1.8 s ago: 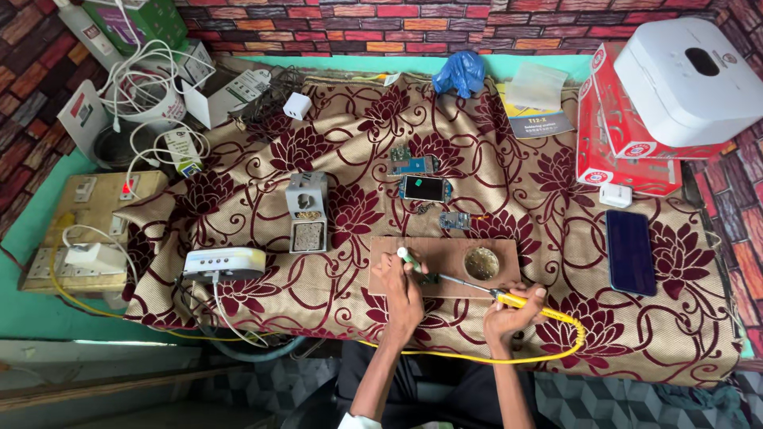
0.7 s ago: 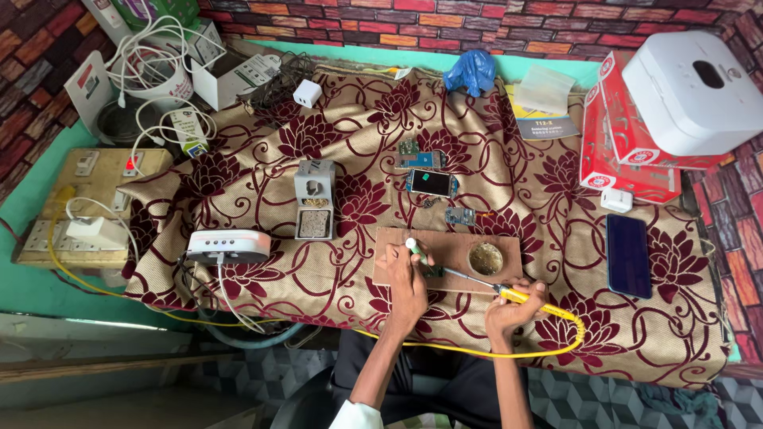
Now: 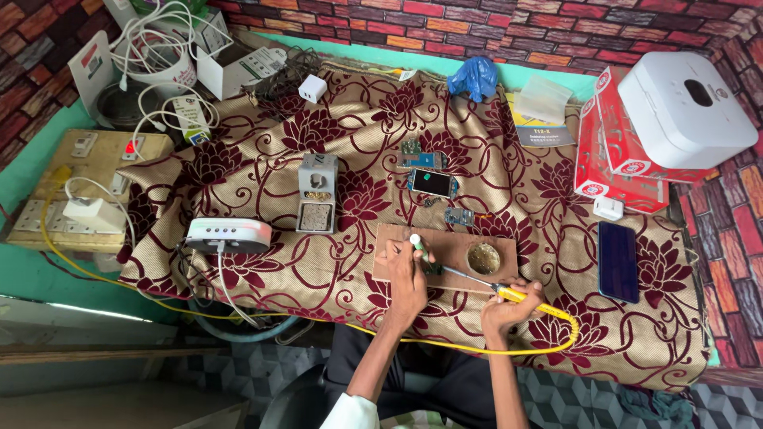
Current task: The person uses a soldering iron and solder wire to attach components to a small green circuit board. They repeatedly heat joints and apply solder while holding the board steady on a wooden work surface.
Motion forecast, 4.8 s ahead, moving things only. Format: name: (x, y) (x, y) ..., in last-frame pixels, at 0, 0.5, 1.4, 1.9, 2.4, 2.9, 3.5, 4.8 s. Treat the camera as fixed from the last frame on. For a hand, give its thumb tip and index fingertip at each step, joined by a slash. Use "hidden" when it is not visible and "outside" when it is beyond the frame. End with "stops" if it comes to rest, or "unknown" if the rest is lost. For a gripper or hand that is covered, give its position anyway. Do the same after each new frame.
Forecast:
yellow soldering iron: (504, 292) (498, 289) (491, 299) (532, 302) (533, 304) (526, 302) (510, 294) (509, 293)
left hand: (416, 253)/(427, 253) (418, 255)/(424, 255) (406, 259)/(413, 261) (411, 265)/(419, 258) (409, 261)/(415, 254) (412, 260)/(418, 257) (410, 262)/(422, 251) (408, 264)/(420, 260)
right hand: (541, 288)/(524, 297) (523, 284)/(526, 279) (520, 300)/(509, 297) (583, 317)/(550, 311) (587, 320)/(549, 315) (580, 311)/(544, 308) (563, 307)/(527, 299) (555, 291)/(526, 299)

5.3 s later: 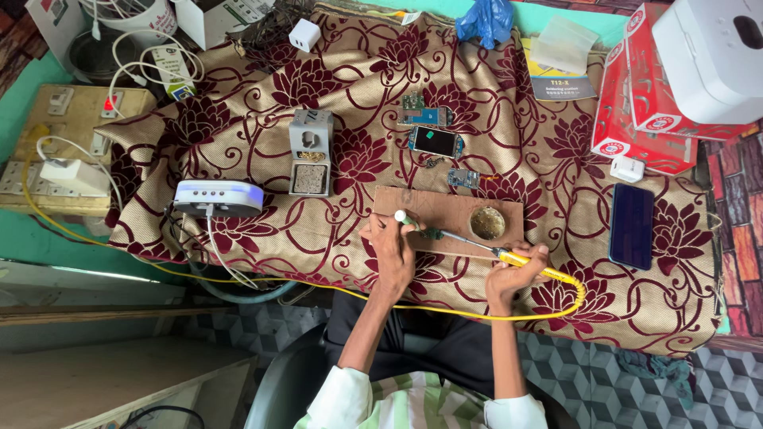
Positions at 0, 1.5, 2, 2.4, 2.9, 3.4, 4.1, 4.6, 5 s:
yellow soldering iron: (504, 256) (478, 242) (468, 243) (478, 240) (491, 233) (478, 256) (529, 274) (517, 296) (504, 303)
right hand: (548, 249)/(526, 261) (454, 228)/(478, 247) (456, 227)/(470, 242) (465, 220)/(477, 237) (478, 216)/(487, 238) (459, 242)/(478, 249) (555, 276)/(541, 271) (513, 299)/(528, 291) (507, 309)/(518, 302)

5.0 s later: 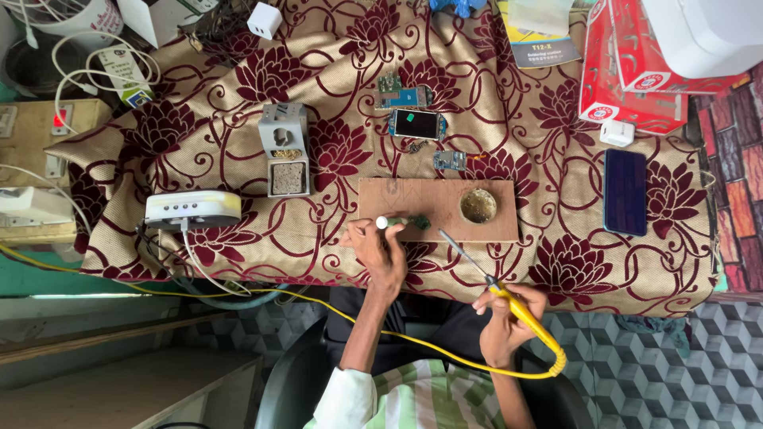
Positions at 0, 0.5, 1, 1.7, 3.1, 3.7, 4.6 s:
yellow soldering iron: (496, 288) (495, 272) (490, 268) (500, 242) (502, 255) (505, 248) (499, 247)
right hand: (500, 295)/(511, 286) (510, 268)/(506, 270) (505, 263)/(499, 272) (524, 241)/(513, 246) (528, 246)/(518, 254) (532, 242)/(518, 253) (524, 237)/(513, 250)

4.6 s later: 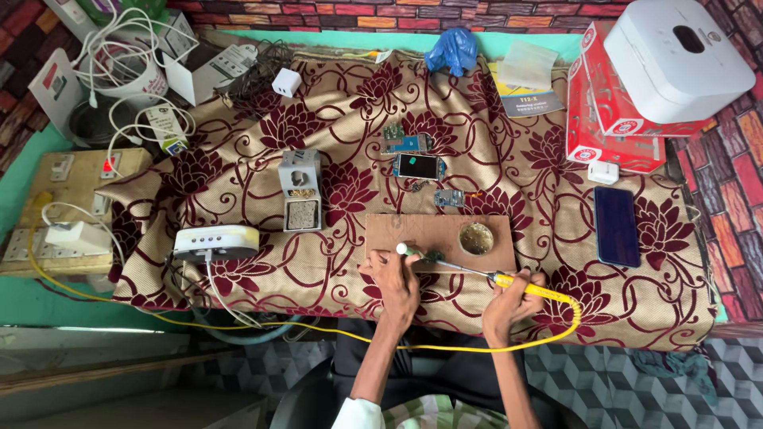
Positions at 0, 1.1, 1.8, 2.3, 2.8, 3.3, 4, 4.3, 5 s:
yellow soldering iron: (501, 280) (476, 245) (480, 257) (482, 260) (497, 271) (541, 273) (519, 272) (522, 270) (506, 286)
right hand: (524, 270)/(514, 283) (477, 235)/(485, 247) (483, 244)/(493, 263) (484, 244)/(496, 265) (513, 257)/(515, 273) (562, 271)/(555, 284) (528, 272)/(529, 283) (530, 275)/(530, 284) (539, 288)/(520, 289)

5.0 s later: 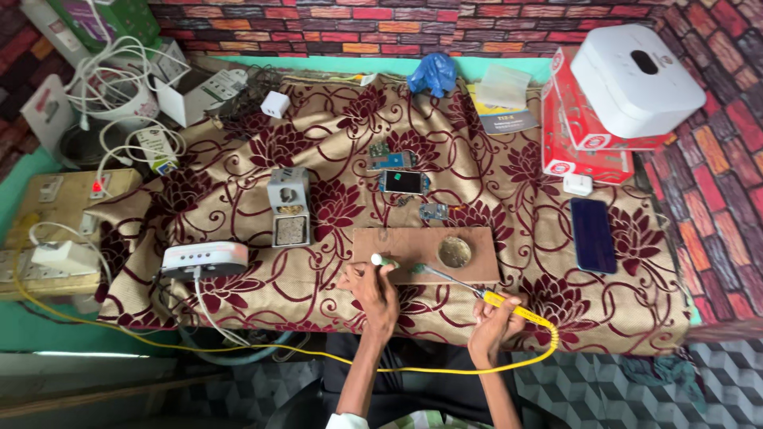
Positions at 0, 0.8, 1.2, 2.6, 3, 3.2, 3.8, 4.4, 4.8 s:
yellow soldering iron: (489, 298) (503, 304) (505, 306) (510, 315) (508, 314) (508, 313) (508, 314) (514, 328) (515, 347)
green screwdriver with white cap: (386, 261) (402, 255) (374, 268) (427, 249) (393, 240) (389, 249) (399, 252) (396, 244) (390, 238)
left hand: (383, 268)/(385, 264) (400, 260)/(402, 258) (379, 267)/(379, 265) (421, 253)/(422, 249) (391, 249)/(394, 246) (384, 258)/(387, 253) (393, 262)/(397, 259) (390, 251)/(391, 244) (387, 253)/(387, 244)
right hand: (519, 298)/(502, 300) (537, 316)/(515, 305) (540, 318)/(518, 308) (548, 326)/(517, 314) (549, 325)/(518, 313) (549, 325)/(519, 312) (549, 326)/(518, 313) (558, 339)/(526, 326) (564, 361)/(534, 343)

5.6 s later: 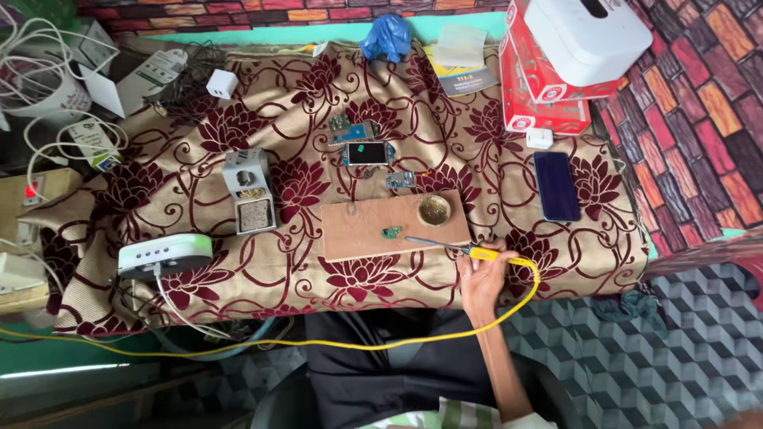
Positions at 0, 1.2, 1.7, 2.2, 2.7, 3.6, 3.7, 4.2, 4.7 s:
yellow soldering iron: (477, 253) (475, 246) (474, 243) (475, 246) (476, 241) (464, 243) (464, 238) (472, 241) (475, 241)
green screwdriver with white cap: hidden (362, 219) (361, 215) (358, 219) (374, 366) (362, 224) (360, 220) (371, 224) (372, 215)
left hand: (532, 319)/(548, 319) (359, 221)/(364, 217) (360, 223)/(364, 218) (356, 222)/(361, 215) (360, 296)/(377, 297) (357, 226)/(363, 221) (358, 228)/(365, 222) (366, 227)/(372, 223) (368, 217)/(374, 213)
right hand: (517, 254)/(489, 248) (518, 246)/(487, 243) (517, 243)/(485, 245) (516, 243)/(486, 243) (515, 240)/(483, 239) (501, 236)/(478, 239) (502, 237)/(477, 240) (514, 245)/(490, 240) (519, 246)/(493, 239)

